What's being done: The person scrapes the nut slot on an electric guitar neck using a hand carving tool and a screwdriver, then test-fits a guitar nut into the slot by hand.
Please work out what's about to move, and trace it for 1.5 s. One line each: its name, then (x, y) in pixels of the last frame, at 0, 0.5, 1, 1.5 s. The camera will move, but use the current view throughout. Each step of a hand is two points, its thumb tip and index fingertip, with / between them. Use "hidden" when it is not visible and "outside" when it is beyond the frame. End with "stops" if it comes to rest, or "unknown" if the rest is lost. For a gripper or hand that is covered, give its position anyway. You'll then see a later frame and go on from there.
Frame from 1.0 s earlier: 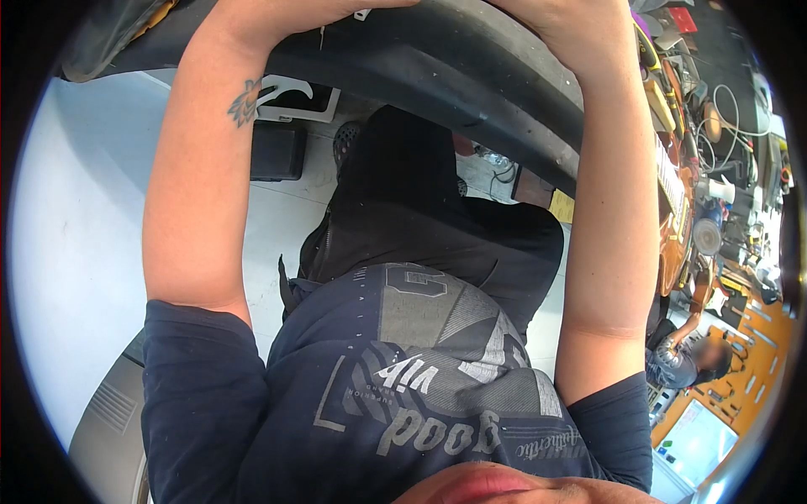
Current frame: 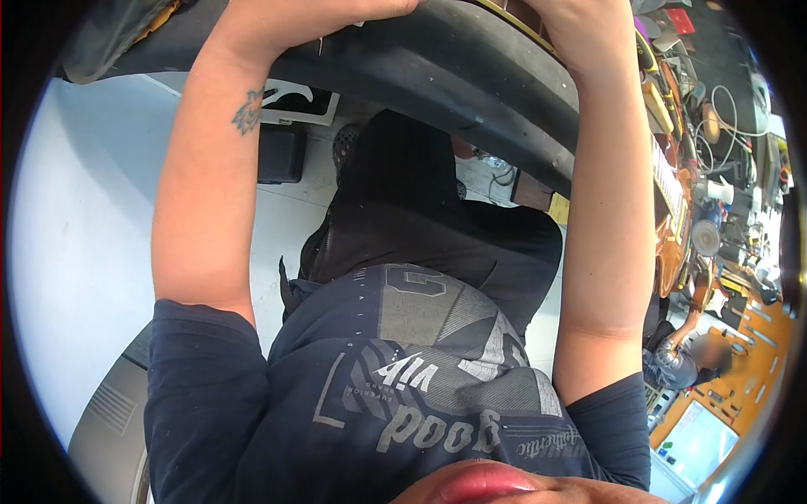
wooden-handled carving tool: hidden outside outside (418, 31)
left hand: outside outside outside (367, 118)/(401, 30)
right hand: outside outside outside (472, 9)/outside

